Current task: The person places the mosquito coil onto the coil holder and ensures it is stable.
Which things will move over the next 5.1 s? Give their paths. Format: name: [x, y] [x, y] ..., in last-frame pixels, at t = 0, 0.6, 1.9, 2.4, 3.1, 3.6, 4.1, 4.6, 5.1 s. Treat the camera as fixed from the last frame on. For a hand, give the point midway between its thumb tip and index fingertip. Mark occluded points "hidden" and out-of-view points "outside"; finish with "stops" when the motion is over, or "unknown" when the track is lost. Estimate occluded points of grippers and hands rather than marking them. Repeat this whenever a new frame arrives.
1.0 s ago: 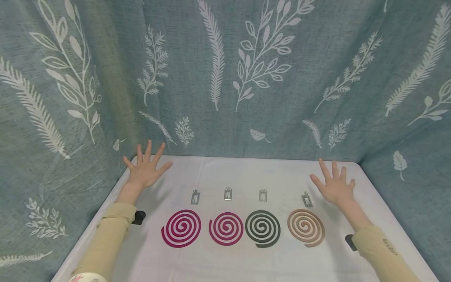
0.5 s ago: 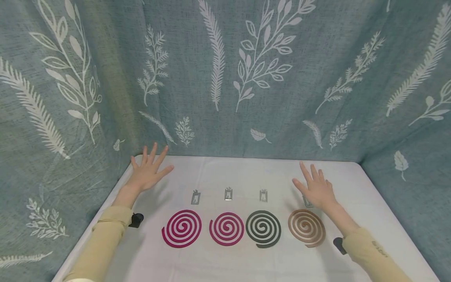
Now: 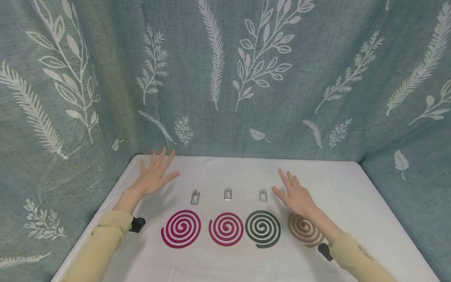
left hand: [169, 160] [171, 168] [169, 193] [170, 205] [168, 214] stops
right hand: [267, 177] [248, 186] [215, 208] [200, 214] [189, 224] [188, 224] [188, 225] [188, 222] [186, 219]

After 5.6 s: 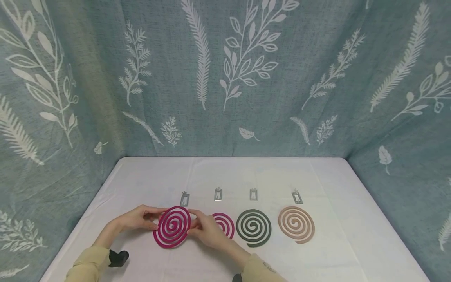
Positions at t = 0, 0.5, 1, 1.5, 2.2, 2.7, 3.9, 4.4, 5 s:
magenta mosquito coil: [173, 226] [176, 221] [182, 207] [185, 194] [186, 185] [184, 187] [185, 193] stops
left hand: [158, 216] [159, 213] [163, 203] [164, 192] [162, 181] [162, 185] [163, 191] stops
right hand: [180, 218] [186, 214] [193, 202] [194, 193] [195, 185] [193, 188] [192, 194] stops

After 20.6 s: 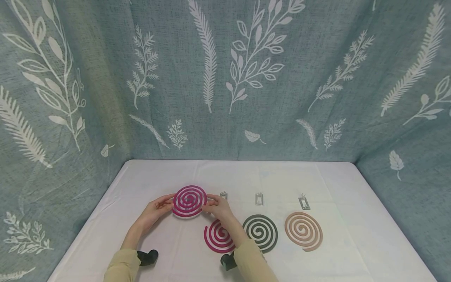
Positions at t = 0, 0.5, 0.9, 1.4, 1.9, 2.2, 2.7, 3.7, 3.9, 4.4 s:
left hand: [168, 198] [168, 197] [168, 197] [168, 197] [168, 197] [167, 196] [167, 196] [163, 193] [161, 192] [160, 181]
right hand: [196, 199] [196, 199] [196, 199] [196, 199] [196, 199] [196, 199] [197, 198] [210, 201] [216, 201] [231, 204]

